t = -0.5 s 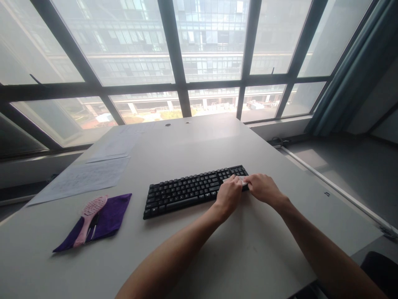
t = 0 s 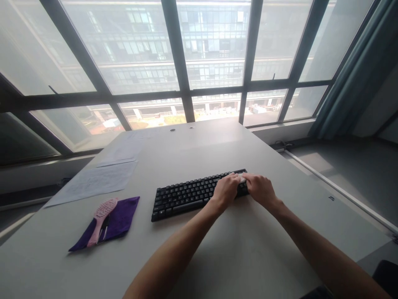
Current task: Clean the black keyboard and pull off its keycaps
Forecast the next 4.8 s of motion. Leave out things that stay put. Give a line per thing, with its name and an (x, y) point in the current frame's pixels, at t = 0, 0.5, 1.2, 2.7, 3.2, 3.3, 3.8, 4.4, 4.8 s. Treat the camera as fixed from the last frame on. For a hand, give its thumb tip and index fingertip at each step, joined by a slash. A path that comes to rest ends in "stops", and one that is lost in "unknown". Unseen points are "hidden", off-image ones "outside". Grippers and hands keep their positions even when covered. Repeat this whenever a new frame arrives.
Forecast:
white cleaning wipe: (241, 178) (210, 177) (204, 179) (189, 201) (177, 195) (177, 201) (165, 188) (173, 204) (182, 194)
left hand: (233, 182)/(243, 181) (203, 184)/(211, 181) (195, 186)/(204, 181) (175, 209)/(189, 199) (163, 206)/(177, 198) (160, 213)/(176, 203) (155, 198)/(167, 188) (157, 216)/(173, 203) (170, 205)/(183, 196)
right hand: (247, 179)/(241, 179) (217, 181)/(210, 180) (215, 184)/(206, 183) (200, 205)/(190, 206) (184, 198)/(177, 201) (184, 204)/(177, 208) (175, 189)/(170, 193) (184, 206)/(173, 205) (191, 199)/(182, 197)

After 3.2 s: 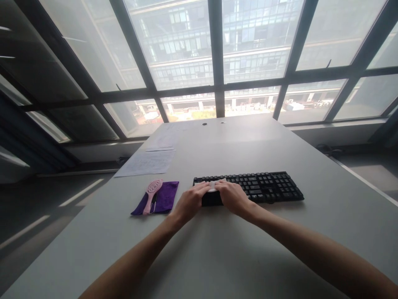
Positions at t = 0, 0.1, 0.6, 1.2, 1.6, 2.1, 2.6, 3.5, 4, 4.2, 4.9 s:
white cleaning wipe: (213, 186) (213, 192) (203, 177) (211, 194) (217, 186) (225, 179) (233, 199) (250, 190) (251, 188) (259, 198) (272, 199)
left hand: (200, 194)/(213, 189) (198, 199)/(212, 194) (194, 185)/(203, 178) (197, 202)/(211, 193) (207, 194)/(218, 188) (212, 189)/(224, 181) (221, 206)/(237, 199) (238, 195)/(251, 189) (242, 196)/(253, 191) (251, 203)/(261, 198) (266, 205)/(274, 200)
right hand: (220, 191)/(213, 192) (221, 196)/(213, 198) (212, 180)/(206, 183) (221, 198)/(210, 194) (227, 192)/(217, 189) (234, 182)/(225, 182) (246, 204)/(231, 200) (263, 195)/(248, 191) (266, 196)/(251, 191) (275, 203)/(258, 197) (291, 206)/(271, 198)

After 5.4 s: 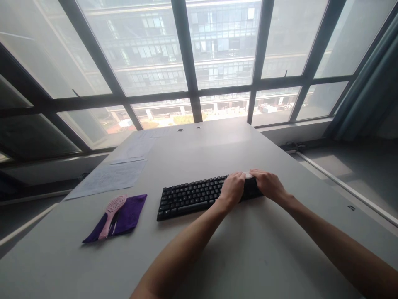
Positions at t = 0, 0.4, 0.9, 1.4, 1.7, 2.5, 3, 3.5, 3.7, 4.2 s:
white cleaning wipe: (248, 175) (258, 196) (210, 178) (195, 199) (177, 188) (173, 200) (171, 213) (173, 204) (172, 206) (171, 215)
left hand: (240, 180)/(246, 177) (254, 203)/(257, 196) (200, 185)/(211, 181) (182, 205)/(196, 199) (166, 195)/(177, 187) (162, 208)/(173, 198) (155, 221)/(172, 210) (159, 213)/(173, 202) (158, 218)/(174, 205) (162, 220)/(174, 212)
right hand: (256, 177)/(247, 174) (270, 201)/(256, 195) (219, 181)/(212, 182) (202, 199)/(197, 203) (185, 190)/(180, 193) (184, 205)/(174, 202) (180, 216)/(172, 219) (182, 208)/(171, 205) (182, 212)/(172, 210) (177, 215)/(172, 218)

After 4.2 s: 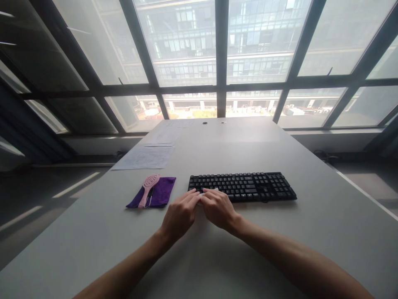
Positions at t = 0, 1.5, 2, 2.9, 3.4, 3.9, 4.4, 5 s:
white cleaning wipe: (200, 199) (200, 190) (198, 184) (199, 189) (202, 199) (201, 197) (202, 196) (218, 195)
left hand: (192, 202)/(202, 197) (192, 194)/(199, 191) (189, 188)/(194, 184) (187, 192)/(199, 190) (194, 201)/(203, 205) (195, 199)/(204, 200) (194, 199)/(206, 196) (206, 205)/(219, 201)
right hand: (205, 200)/(200, 202) (208, 193)/(202, 193) (208, 189)/(202, 187) (208, 192)/(203, 195) (206, 202)/(205, 206) (207, 200)/(201, 203) (208, 198)/(199, 201) (230, 203)/(217, 198)

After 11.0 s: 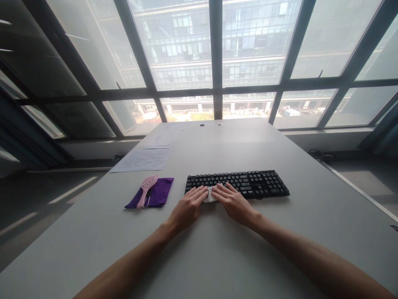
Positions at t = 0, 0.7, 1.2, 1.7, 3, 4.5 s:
right hand: (225, 201)/(211, 194) (229, 198)/(217, 194) (228, 198)/(218, 196) (228, 198)/(217, 195) (223, 203)/(209, 198) (226, 200)/(214, 193)

